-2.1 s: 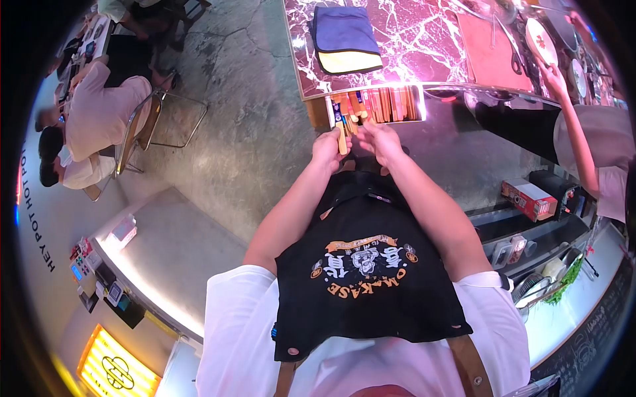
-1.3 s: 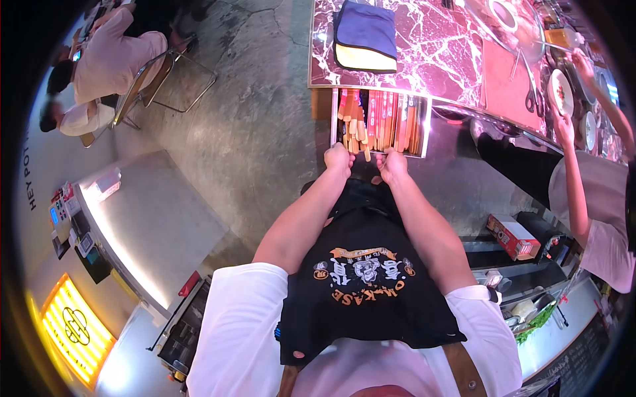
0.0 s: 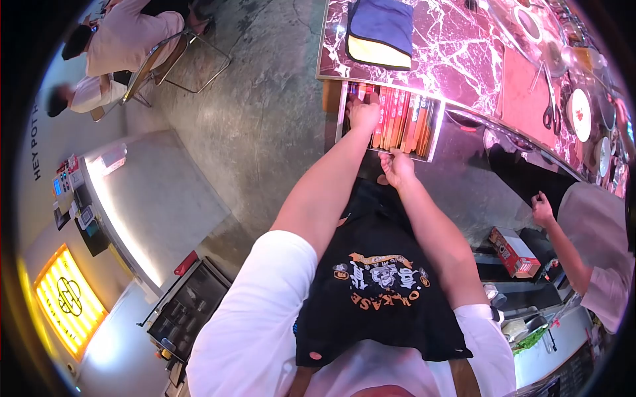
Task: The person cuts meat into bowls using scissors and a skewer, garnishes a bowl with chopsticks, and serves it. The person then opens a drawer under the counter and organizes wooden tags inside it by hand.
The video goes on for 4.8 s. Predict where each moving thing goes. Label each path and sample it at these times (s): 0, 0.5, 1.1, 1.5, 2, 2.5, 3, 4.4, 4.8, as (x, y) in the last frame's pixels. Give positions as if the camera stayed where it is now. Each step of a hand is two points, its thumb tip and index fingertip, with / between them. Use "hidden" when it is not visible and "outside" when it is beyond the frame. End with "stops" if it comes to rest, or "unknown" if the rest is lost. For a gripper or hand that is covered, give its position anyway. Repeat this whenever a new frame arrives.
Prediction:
bunch of wooden tags: (362, 104) (362, 108) (364, 108) (363, 110) (364, 108) (363, 108) (367, 109) (358, 121) (358, 132)
left hand: (373, 95)/(352, 97) (375, 96)/(357, 101) (382, 106)/(362, 108) (389, 108)/(364, 105) (382, 104)/(355, 107) (384, 101)/(368, 115) (381, 98)/(382, 115) (356, 123)/(369, 131) (353, 140)/(371, 153)
right hand: (391, 149)/(387, 147) (391, 148)/(387, 148) (392, 148)/(387, 150) (392, 147)/(387, 149) (391, 148)/(386, 149) (392, 147)/(387, 147) (391, 148)/(386, 147) (368, 118)/(377, 115) (356, 141)/(375, 127)

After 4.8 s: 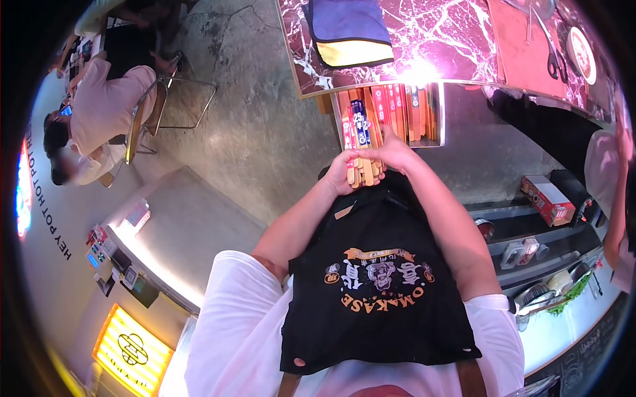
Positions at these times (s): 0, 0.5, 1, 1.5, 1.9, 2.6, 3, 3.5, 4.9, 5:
bunch of wooden tags: (361, 139) (360, 140) (360, 146) (361, 146) (358, 146) (358, 137) (364, 127) (364, 123) hidden hidden
single wooden tag: hidden hidden hidden hidden (385, 153) (374, 167) (500, 106) hidden hidden hidden
left hand: (358, 149)/(380, 155) (357, 148)/(378, 157) (355, 157)/(374, 161) (353, 157)/(373, 161) (352, 157)/(371, 160) (333, 146)/(374, 146) (331, 136)/(370, 127) (330, 137)/(364, 122) (517, 184)/(511, 185) (536, 190)/(529, 185)
right hand: (361, 151)/(377, 126) (371, 151)/(370, 141) (382, 150)/(379, 152) (372, 147)/(377, 150) (386, 181)/(380, 175) (382, 208)/(383, 195) (551, 130)/(541, 134) unknown

